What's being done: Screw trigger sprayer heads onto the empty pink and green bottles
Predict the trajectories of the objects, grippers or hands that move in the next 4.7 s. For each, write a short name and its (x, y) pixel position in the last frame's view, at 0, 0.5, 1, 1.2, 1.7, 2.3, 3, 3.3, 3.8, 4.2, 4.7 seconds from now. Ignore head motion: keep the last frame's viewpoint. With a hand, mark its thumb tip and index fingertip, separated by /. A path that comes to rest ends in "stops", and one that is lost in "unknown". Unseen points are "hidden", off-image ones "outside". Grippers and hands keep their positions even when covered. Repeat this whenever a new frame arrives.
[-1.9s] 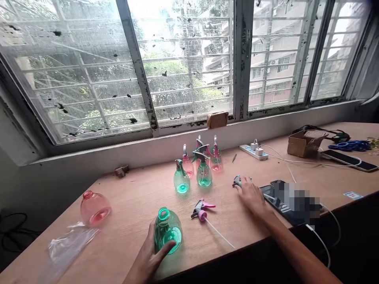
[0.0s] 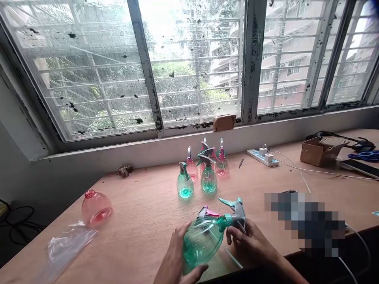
green translucent bottle: (203, 241) (211, 235) (210, 237) (208, 235) (209, 238) (209, 234) (210, 235) (210, 235) (211, 234) (212, 238) (211, 238)
teal and grey trigger sprayer head: (237, 213) (242, 206) (241, 209) stops
left hand: (197, 265)/(191, 224) (209, 260)/(198, 220) (211, 268)/(196, 220) (207, 257)/(194, 219) (212, 271)/(195, 222) (204, 253)/(193, 218) (198, 250)/(189, 216) (204, 257)/(192, 218) (203, 254)/(195, 219) (197, 245)/(197, 223) (204, 259)/(195, 221)
right hand: (227, 228)/(229, 238) (235, 215)/(226, 217) (232, 220)/(228, 220) (232, 219)/(228, 215) (231, 227)/(228, 220) (231, 220)/(233, 229) (232, 220)/(235, 231) stops

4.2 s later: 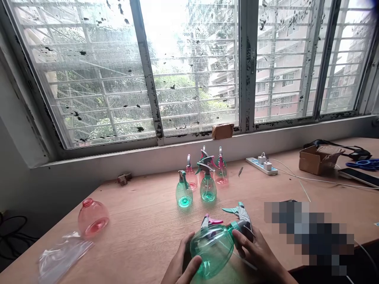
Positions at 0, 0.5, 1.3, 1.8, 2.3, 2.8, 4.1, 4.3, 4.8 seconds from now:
left hand: (197, 257)/(197, 234) (204, 273)/(195, 231) (195, 253)/(194, 231) (194, 253)/(191, 226) (199, 262)/(193, 228) (203, 277)/(190, 228) (204, 270)/(193, 232) (204, 277)/(192, 235) (203, 274)/(194, 232)
right hand: (232, 230)/(237, 241) (232, 232)/(238, 243) (231, 231)/(236, 242) (231, 231)/(235, 242) (231, 232)/(236, 244) (232, 232)/(236, 242) (237, 223)/(227, 229) (233, 225)/(225, 232) (235, 222)/(226, 228)

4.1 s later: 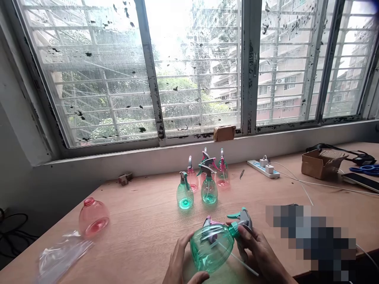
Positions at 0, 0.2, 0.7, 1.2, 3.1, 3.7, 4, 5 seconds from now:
green translucent bottle: (212, 247) (210, 250) (213, 249) (213, 255) (211, 260) (211, 254) stops
left hand: (205, 273)/(194, 234) (205, 280)/(193, 237) (204, 277)/(195, 234) (199, 258)/(198, 235) (190, 251)/(201, 240) outside/(194, 235) (200, 273)/(194, 234) (200, 274)/(192, 235)
right hand: (239, 226)/(229, 232) (235, 228)/(226, 235) (237, 225)/(228, 231) (234, 226)/(233, 241) (240, 242)/(231, 237) (234, 234)/(234, 242) (235, 230)/(234, 235) (234, 232)/(231, 236)

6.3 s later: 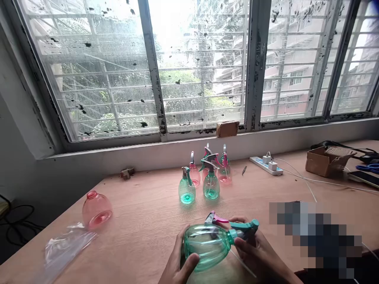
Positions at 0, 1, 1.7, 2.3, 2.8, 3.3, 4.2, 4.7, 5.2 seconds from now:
green translucent bottle: (207, 246) (207, 246) (243, 212) (235, 185) (230, 183) stops
teal and grey trigger sprayer head: (246, 230) (241, 224) (258, 181) (236, 165) (230, 160) stops
pink translucent bottle: (97, 211) (97, 211) (97, 211) (97, 211) (97, 211) (123, 204) (192, 234) (204, 241) (209, 245)
pink and grey trigger sprayer head: (213, 219) (213, 219) (213, 219) (213, 219) (213, 219) (215, 224) (265, 212) (254, 212) (242, 220)
left hand: (194, 252)/(192, 226) (205, 268)/(189, 225) (212, 277)/(196, 229) outside/(211, 239) (143, 203)/(125, 192) (138, 205)/(123, 198) (191, 249)/(182, 219) (203, 265)/(190, 226) (203, 273)/(197, 228)
right hand: (238, 237)/(231, 225) (235, 230)/(227, 230) (260, 188)/(260, 193) (234, 170)/(239, 170) (222, 216)/(225, 203) (221, 235)/(215, 225) (267, 213)/(255, 215) (248, 218)/(241, 218) (235, 227)/(232, 235)

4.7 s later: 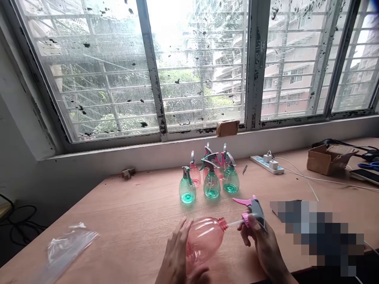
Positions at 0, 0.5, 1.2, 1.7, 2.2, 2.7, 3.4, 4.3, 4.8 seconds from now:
pink and grey trigger sprayer head: (253, 211) (243, 218) (242, 222) stops
left hand: (204, 264)/(191, 225) (204, 272)/(198, 228) (204, 276)/(191, 224) (194, 253)/(190, 224) (193, 250)/(191, 225) (195, 265)/(187, 221) (190, 251)/(189, 221) (193, 254)/(190, 225) (191, 250)/(189, 223)
right hand: (248, 217)/(242, 217) (236, 226)/(233, 234) (231, 231)/(229, 227) (230, 229)/(228, 224) (229, 233)/(228, 229) (231, 232)/(228, 228) (232, 229)/(232, 232) stops

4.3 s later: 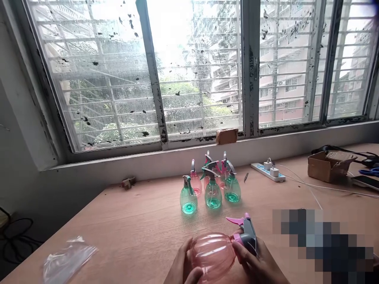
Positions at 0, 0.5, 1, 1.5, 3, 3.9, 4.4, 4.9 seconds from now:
pink translucent bottle: (213, 256) (212, 254) (211, 257) (211, 257) stops
pink and grey trigger sprayer head: (246, 231) (246, 231) (246, 233) (245, 234) (244, 236) (244, 238) (240, 235) (247, 247)
left hand: (195, 269)/(192, 237) (193, 265)/(191, 235) (193, 269)/(186, 232) (192, 270)/(188, 233) (199, 280)/(192, 237) (193, 265)/(190, 234) (202, 278)/(191, 237) outside/(192, 233)
right hand: (234, 239)/(234, 242) (234, 240)/(236, 243) (234, 243)/(233, 242) (233, 245)/(232, 243) (232, 249)/(230, 247) (231, 256)/(229, 249) (232, 248)/(226, 242) (233, 249)/(236, 253)

